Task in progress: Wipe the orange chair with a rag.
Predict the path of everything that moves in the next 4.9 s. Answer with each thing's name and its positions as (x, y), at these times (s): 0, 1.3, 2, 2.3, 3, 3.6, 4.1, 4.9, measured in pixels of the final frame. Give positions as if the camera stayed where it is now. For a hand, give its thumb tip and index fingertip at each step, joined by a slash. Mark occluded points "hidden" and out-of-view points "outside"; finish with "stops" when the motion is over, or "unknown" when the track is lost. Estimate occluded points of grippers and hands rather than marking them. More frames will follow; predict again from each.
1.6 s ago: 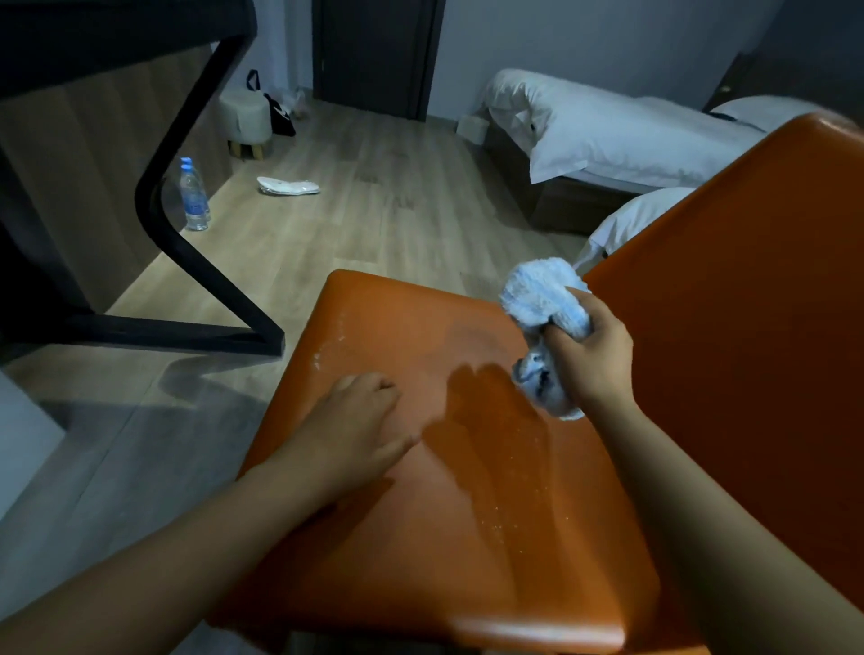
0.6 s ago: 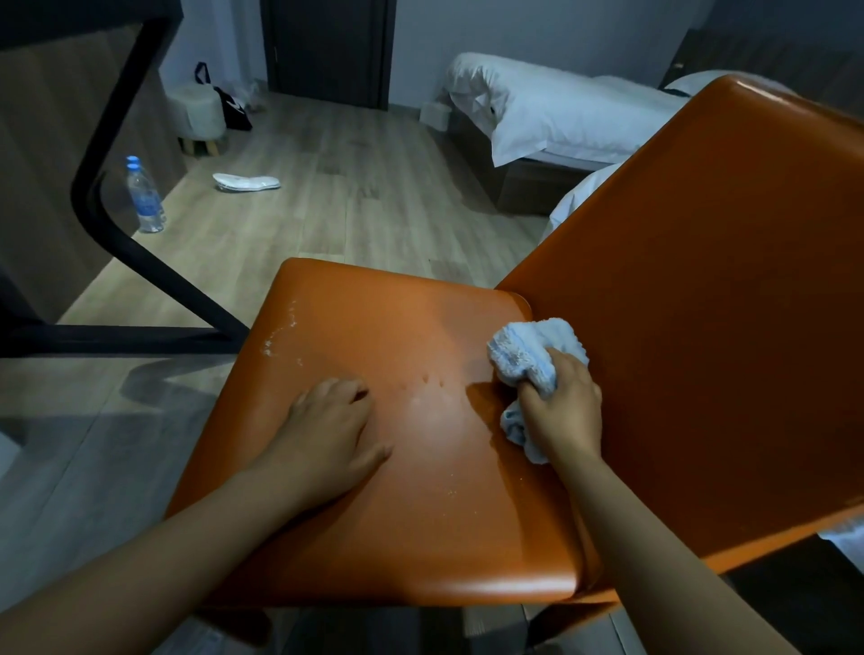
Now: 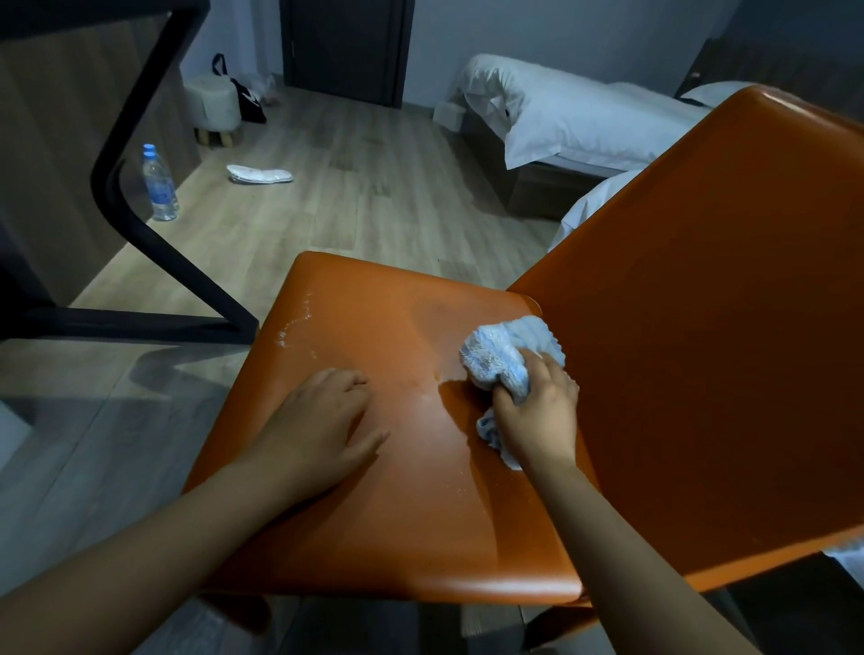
light blue striped rag: (505, 371) (290, 343) (538, 395) (589, 455) (554, 462) (514, 452) (434, 415) (311, 389)
left hand: (395, 422)/(384, 380) (250, 448)/(242, 409) (376, 467)/(363, 402) (402, 503)/(390, 437) (391, 524)/(372, 476) (389, 530)/(371, 470) (297, 508)/(282, 452) (261, 548)/(264, 480)
right hand: (501, 389)/(522, 350) (308, 347)/(290, 338) (547, 405)/(548, 371) (606, 476)/(600, 412) (540, 467)/(582, 425) (507, 459)/(546, 409) (427, 427)/(462, 375) (318, 390)/(321, 392)

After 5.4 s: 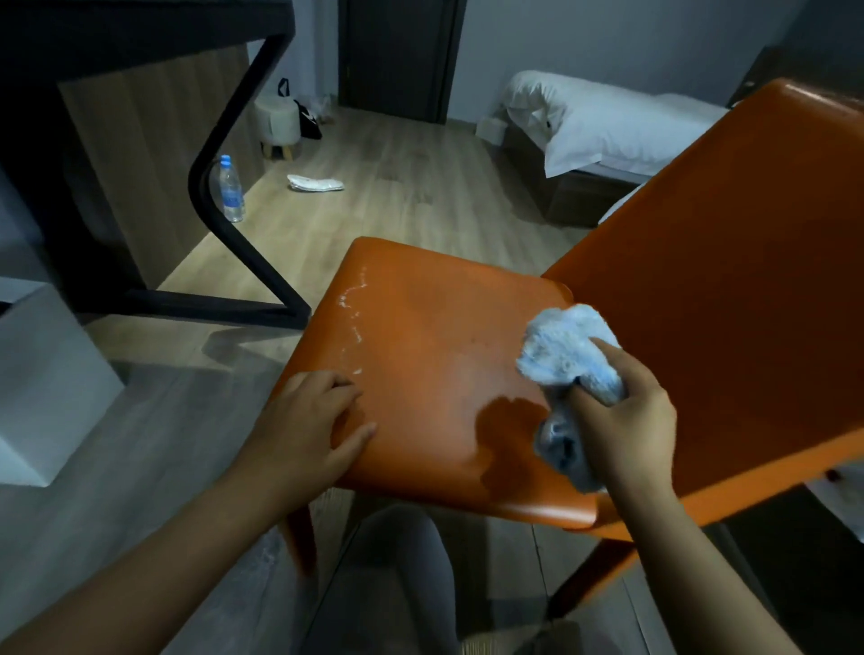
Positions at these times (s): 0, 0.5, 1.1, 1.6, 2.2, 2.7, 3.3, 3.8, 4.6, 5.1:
light blue striped rag: (567, 374) (572, 429) (515, 420) (434, 405) (319, 391) (336, 425) (354, 437) (360, 389) (379, 242) (386, 256)
left hand: (378, 419)/(367, 379) (435, 446)/(418, 405) (351, 427)/(337, 386) (300, 433)/(277, 397) (210, 419)/(211, 406) (278, 379)/(249, 312) (409, 434)/(377, 352) (393, 358)/(389, 317) (388, 221)/(381, 192) (392, 237)/(392, 245)
right hand: (568, 383)/(581, 337) (569, 458)/(598, 408) (501, 440)/(526, 399) (417, 424)/(440, 380) (301, 416)/(320, 365) (431, 376)/(427, 344) (460, 350)/(463, 329) (439, 330)/(445, 310) (446, 321)/(442, 306) (440, 324)/(441, 308)

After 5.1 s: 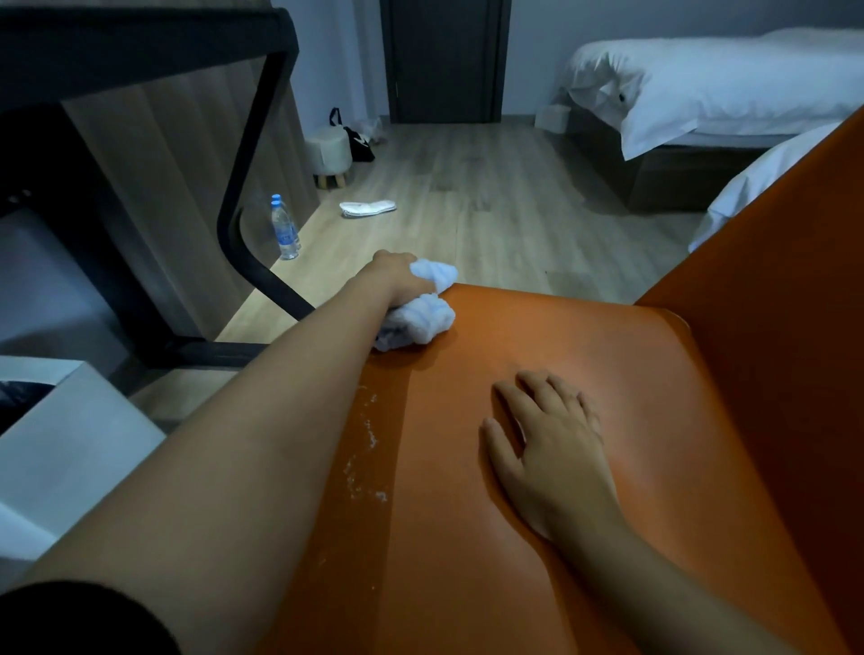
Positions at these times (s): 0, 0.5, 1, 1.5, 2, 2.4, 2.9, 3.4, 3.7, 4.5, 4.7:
light blue striped rag: (417, 308) (410, 323) (392, 357) (376, 402) (365, 448) (337, 506) (315, 564) (270, 652) outside outside outside
left hand: (424, 282)/(423, 293) (423, 302)/(422, 309) (415, 331)/(409, 332) (411, 384)/(386, 329) (405, 427)/(381, 355) (390, 489)/(377, 400) (371, 560)/(366, 445) (334, 634)/(333, 496) outside/(305, 517) outside/(345, 527) outside/(332, 520)

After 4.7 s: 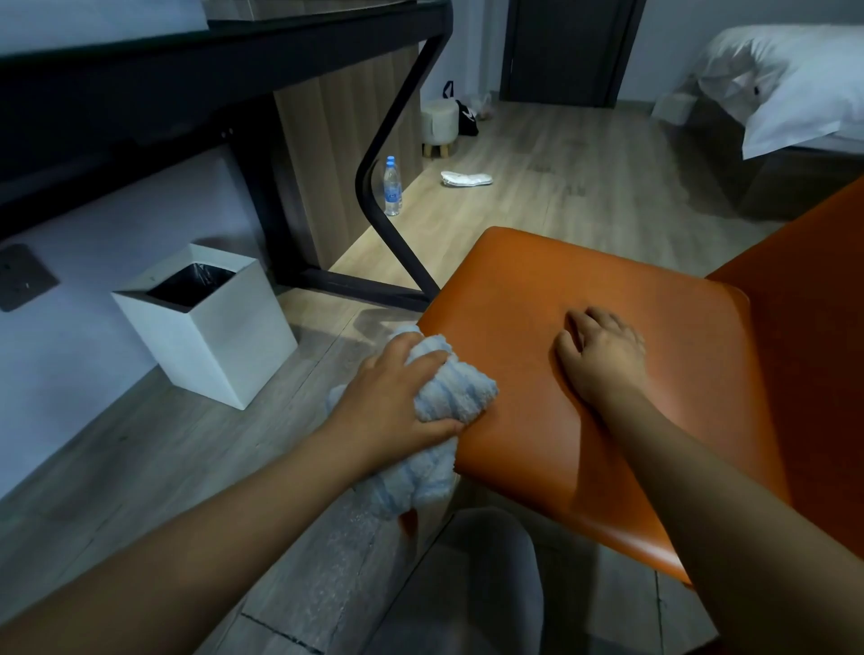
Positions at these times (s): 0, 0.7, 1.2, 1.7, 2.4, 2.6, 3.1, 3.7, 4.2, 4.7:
light blue striped rag: (419, 419) (379, 425) (360, 453) (523, 444) (788, 502) outside hidden hidden outside outside
left hand: (465, 422)/(449, 344) (406, 407)/(389, 342) (384, 426)/(367, 364) (568, 401)/(532, 330) (863, 375)/(794, 331) outside unknown
right hand: (563, 332)/(573, 313) (569, 361)/(580, 334) (516, 420)/(518, 388) (628, 463)/(637, 380) (843, 472)/(804, 399) outside unknown

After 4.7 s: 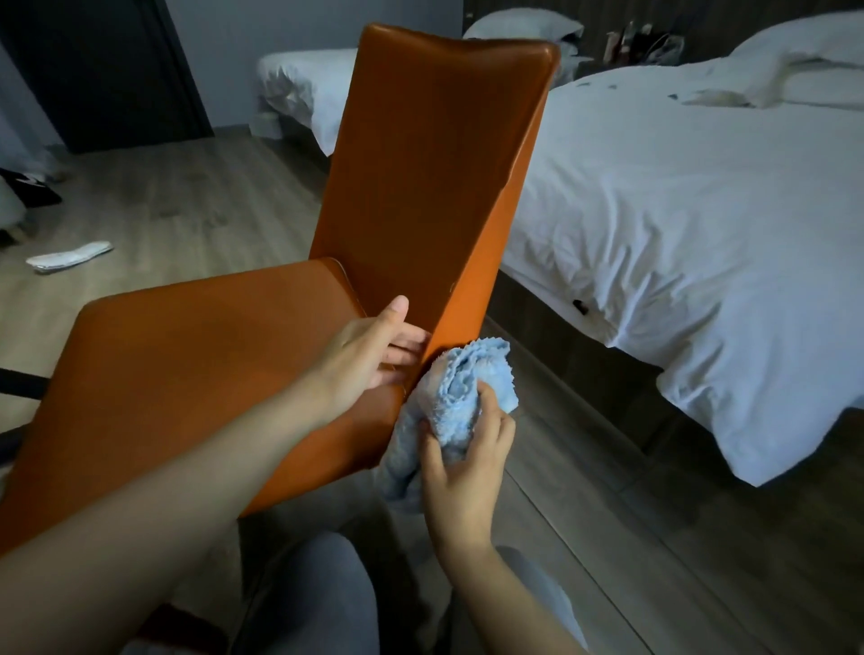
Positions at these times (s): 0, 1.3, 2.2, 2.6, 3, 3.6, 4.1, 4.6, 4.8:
light blue striped rag: (445, 416) (578, 239) (574, 131) (525, 221) (493, 338) (482, 388) (537, 212) (543, 118) (538, 129)
left hand: (401, 301)/(432, 335) (499, 228)/(467, 184) (523, 195)/(515, 181) (532, 199)/(532, 186) (479, 290)/(471, 291) (479, 327)/(451, 313) (547, 174)/(525, 148) (536, 138)/(528, 112) (543, 151)/(526, 119)
right hand: (429, 428)/(480, 380) (587, 215)/(634, 183) (603, 97)/(596, 73) (543, 204)/(544, 168) (500, 321)/(498, 295) (485, 367)/(478, 347) (558, 189)/(554, 166) (572, 82)/(564, 66) (557, 98)/(556, 84)

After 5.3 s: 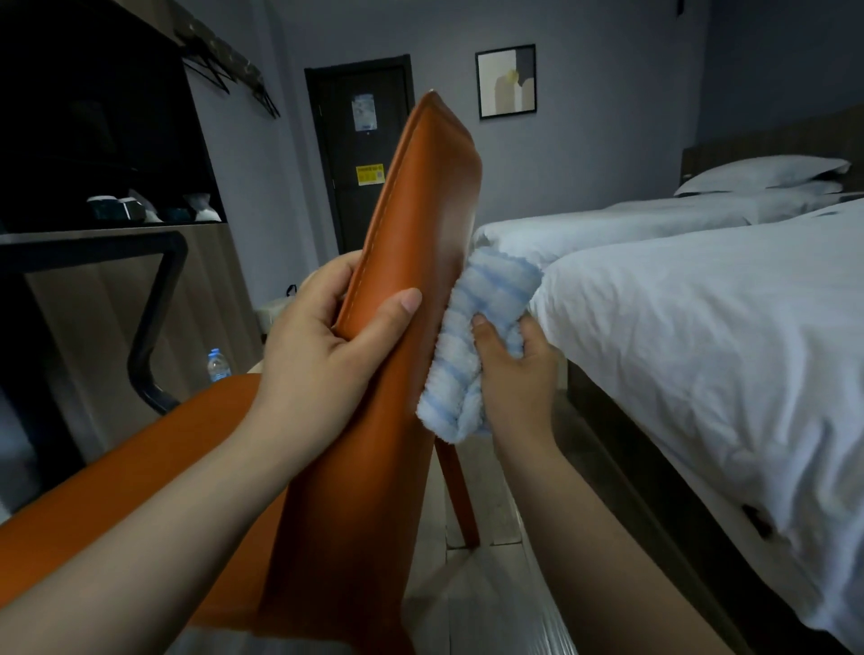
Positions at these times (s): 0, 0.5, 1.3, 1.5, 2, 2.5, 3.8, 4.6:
light blue striped rag: (474, 342) (458, 442) (494, 434) (514, 312) (498, 235) (471, 347) (482, 493) hidden
left hand: (413, 289)/(402, 245) (446, 339)/(389, 249) (444, 340)/(414, 284) (447, 343)/(416, 284) (455, 336)/(409, 270) (452, 338)/(407, 276) (442, 334)/(412, 277) outside
right hand: (478, 310)/(481, 306) (464, 411)/(461, 411) (505, 409)/(505, 402) (532, 284)/(531, 279) (503, 202)/(502, 194) (470, 317)/(465, 319) (488, 467)/(490, 458) outside

